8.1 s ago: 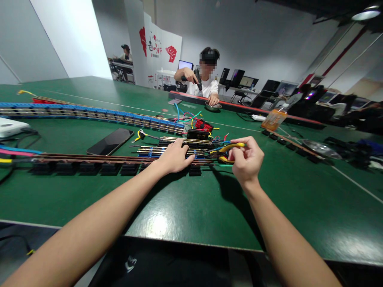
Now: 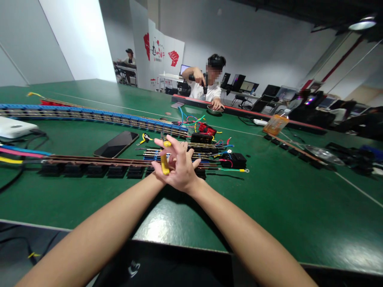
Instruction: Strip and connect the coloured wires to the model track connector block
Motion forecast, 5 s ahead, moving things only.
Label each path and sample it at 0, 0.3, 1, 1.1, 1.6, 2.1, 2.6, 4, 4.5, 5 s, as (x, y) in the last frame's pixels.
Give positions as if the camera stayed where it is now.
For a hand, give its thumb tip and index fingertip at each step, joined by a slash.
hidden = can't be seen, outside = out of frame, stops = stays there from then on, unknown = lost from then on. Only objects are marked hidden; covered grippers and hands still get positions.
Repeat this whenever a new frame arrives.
yellow-handled pliers: (166, 158) (199, 145) (246, 143) (245, 143) (249, 143) (239, 145) (237, 145) (225, 152) (232, 149) (242, 147)
right hand: (155, 165)/(161, 135) (191, 147)/(205, 124) (244, 144)/(257, 131) (243, 144)/(255, 132) (247, 144)/(260, 133) (238, 143)/(245, 136) (241, 138)/(238, 136) (218, 154)/(216, 153) (231, 143)/(225, 143) (266, 135)/(250, 139)

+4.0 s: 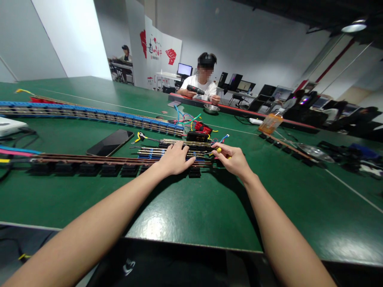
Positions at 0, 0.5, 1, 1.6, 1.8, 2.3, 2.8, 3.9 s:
yellow-handled pliers: (219, 151) (226, 147) (235, 146) (238, 150) (238, 150) (235, 142) (236, 141) (222, 150)
right hand: (212, 152)/(211, 151) (225, 141)/(219, 141) (258, 133)/(243, 137) (260, 143)/(248, 143) (261, 143)/(248, 143) (255, 132)/(244, 132) (251, 129)/(242, 132) (216, 146)/(213, 147)

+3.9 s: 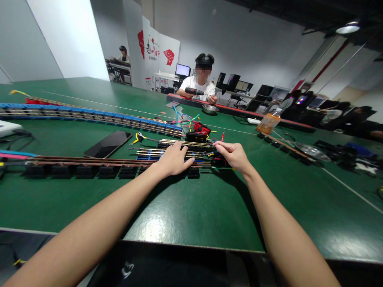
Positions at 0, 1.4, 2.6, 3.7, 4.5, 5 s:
yellow-handled pliers: (220, 150) (230, 144) (229, 141) (210, 169) (222, 164) (227, 156)
right hand: (214, 147)/(211, 147) (244, 132)/(238, 135) (245, 128)/(237, 127) (203, 170)/(199, 162) (219, 164)/(215, 161) (239, 142)/(233, 147)

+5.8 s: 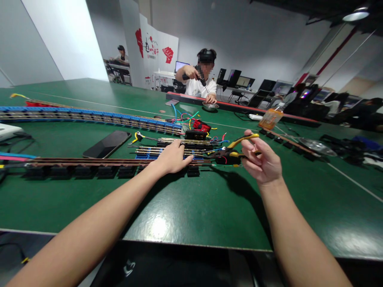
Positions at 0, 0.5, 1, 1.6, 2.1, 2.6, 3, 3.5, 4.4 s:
yellow-handled pliers: (234, 148) (230, 149) (229, 150) (215, 173) (211, 172) (225, 153) (230, 151) (237, 151) (241, 155)
right hand: (255, 141)/(248, 134) (247, 144)/(242, 133) (240, 147)/(235, 137) (216, 186)/(210, 186) (208, 194)/(205, 194) (235, 155)/(234, 146) (232, 145)/(240, 139) (238, 148)/(250, 135) (261, 145)/(253, 137)

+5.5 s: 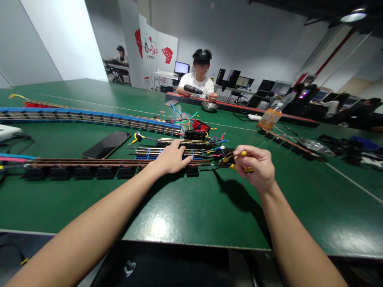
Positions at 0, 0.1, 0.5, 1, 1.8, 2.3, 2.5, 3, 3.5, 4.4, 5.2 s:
yellow-handled pliers: (233, 159) (233, 159) (229, 151) (229, 153) (231, 155) (228, 156) (227, 156) (224, 153) (236, 151) (230, 138) (228, 137)
right hand: (239, 159)/(234, 155) (237, 158)/(233, 154) (240, 142)/(231, 139) (243, 149)/(235, 137) (246, 139)/(239, 144) (233, 145)/(237, 141) (227, 152)/(237, 147) (216, 157)/(213, 156) (235, 153)/(227, 146) (227, 138)/(223, 134) (230, 132)/(223, 137)

